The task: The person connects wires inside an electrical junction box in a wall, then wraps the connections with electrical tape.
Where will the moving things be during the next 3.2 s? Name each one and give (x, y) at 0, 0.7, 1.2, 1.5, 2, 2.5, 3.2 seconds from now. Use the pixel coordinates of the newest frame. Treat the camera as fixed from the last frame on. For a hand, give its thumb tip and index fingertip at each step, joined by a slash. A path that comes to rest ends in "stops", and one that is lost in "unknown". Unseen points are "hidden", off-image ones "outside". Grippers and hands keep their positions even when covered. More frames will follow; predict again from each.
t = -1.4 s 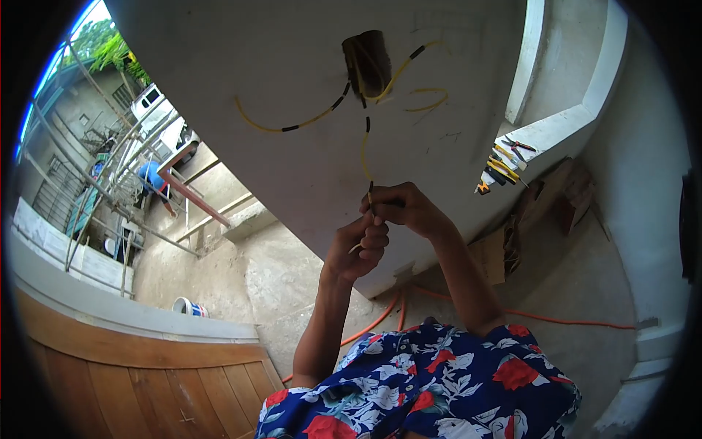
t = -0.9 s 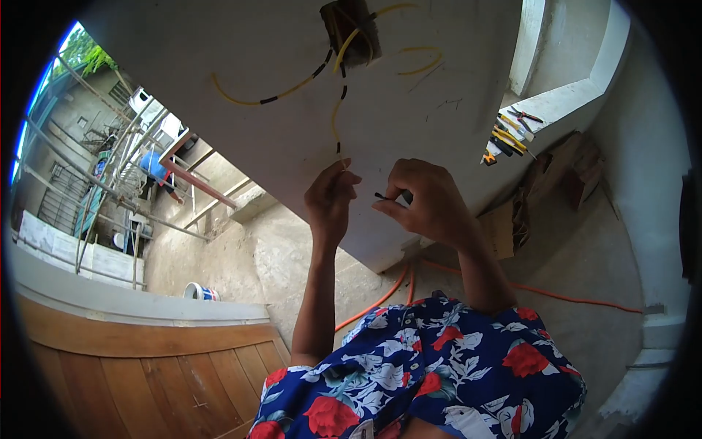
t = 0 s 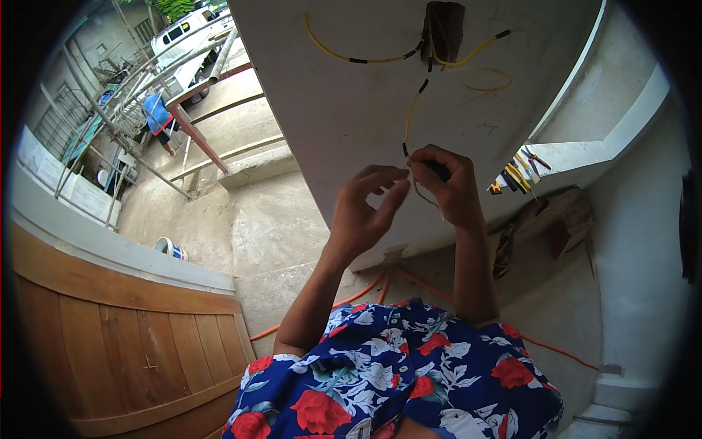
yellow wire with black tape bands: (406, 147) (410, 147) (413, 139) (409, 126) (410, 146) (411, 146) (404, 138)
black electrical tape roll: (439, 171) (440, 179) (435, 185) (429, 183) (437, 187) (450, 180) (429, 149)
left hand: (409, 190)/(408, 173) (405, 153)/(409, 159) (403, 158)/(397, 159) (403, 153)/(387, 161) (395, 150)/(407, 153) (400, 147)/(414, 155) (389, 153)/(400, 150)
right hand: (413, 167)/(409, 163) (416, 171)/(414, 170) (421, 175)/(420, 170) (419, 174)/(418, 169) (415, 175)/(415, 171) (428, 166)/(427, 159) (405, 144)/(408, 151)

